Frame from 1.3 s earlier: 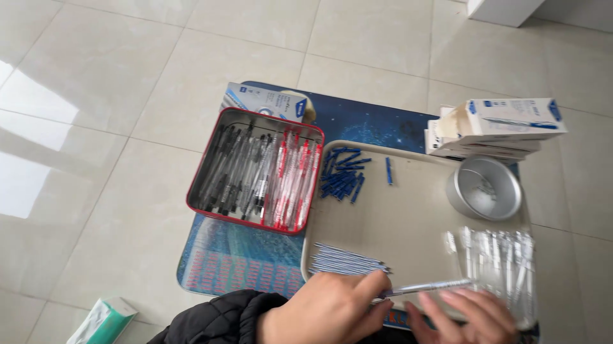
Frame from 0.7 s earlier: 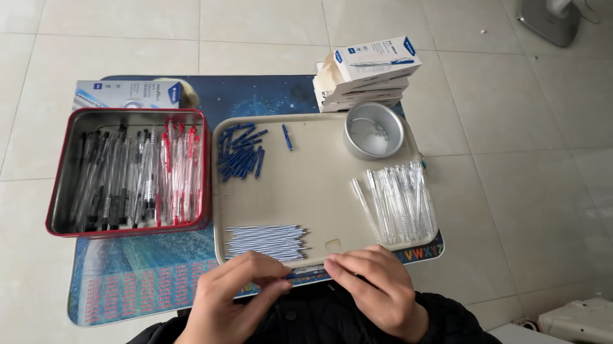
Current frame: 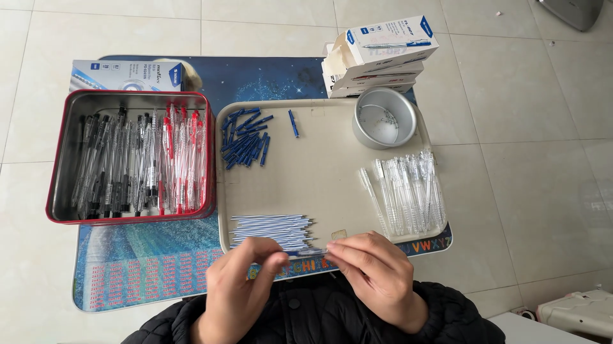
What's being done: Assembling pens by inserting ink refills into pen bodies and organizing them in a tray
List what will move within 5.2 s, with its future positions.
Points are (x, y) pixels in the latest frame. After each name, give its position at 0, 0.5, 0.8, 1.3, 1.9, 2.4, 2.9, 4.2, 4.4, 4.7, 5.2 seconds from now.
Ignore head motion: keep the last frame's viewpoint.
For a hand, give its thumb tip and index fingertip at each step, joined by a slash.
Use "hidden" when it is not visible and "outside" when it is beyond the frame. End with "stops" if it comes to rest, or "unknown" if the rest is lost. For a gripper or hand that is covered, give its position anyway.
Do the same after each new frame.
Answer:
clear pen barrel: (324, 251) (343, 229) (342, 227) (309, 216) (345, 196) (310, 246) (309, 239) (372, 191) (367, 189) (365, 183) hidden
blue pen cap: (285, 254) (257, 201) (244, 145) hidden hidden hidden hidden hidden hidden hidden hidden
left hand: (280, 253)/(276, 256) (237, 216)/(242, 209) (227, 174)/(237, 183) (290, 233)/(297, 215) (258, 239)/(256, 236) (257, 242)/(248, 249) (258, 234)/(251, 238) (227, 233)/(223, 237) (140, 180)/(143, 183) (151, 164)/(159, 149) (102, 171)/(102, 166)
right hand: (328, 254)/(330, 246) (343, 234)/(342, 226) (345, 230)/(343, 224) (340, 215)/(325, 215) (350, 199)/(340, 193) (305, 246)/(291, 237) (302, 241)/(295, 236) (371, 201)/(380, 186) (365, 207)/(367, 186) (361, 205)/(362, 191) (366, 194)/(374, 185)

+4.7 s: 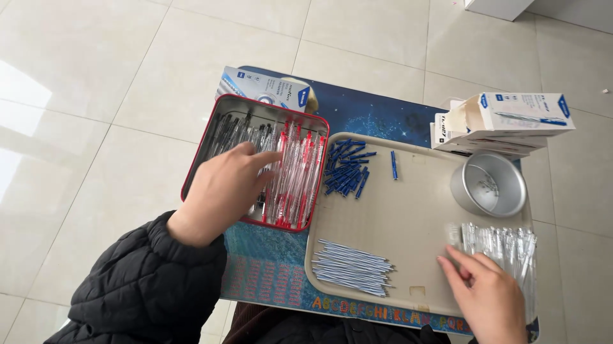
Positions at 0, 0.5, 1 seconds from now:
clear pen with dark cap: hidden (251, 152) (264, 145)
left hand: (272, 174)/(279, 162) (228, 169)/(230, 165) (264, 172)/(268, 164)
right hand: (445, 266)/(447, 251) (452, 256)/(461, 248) (453, 248)/(457, 246)

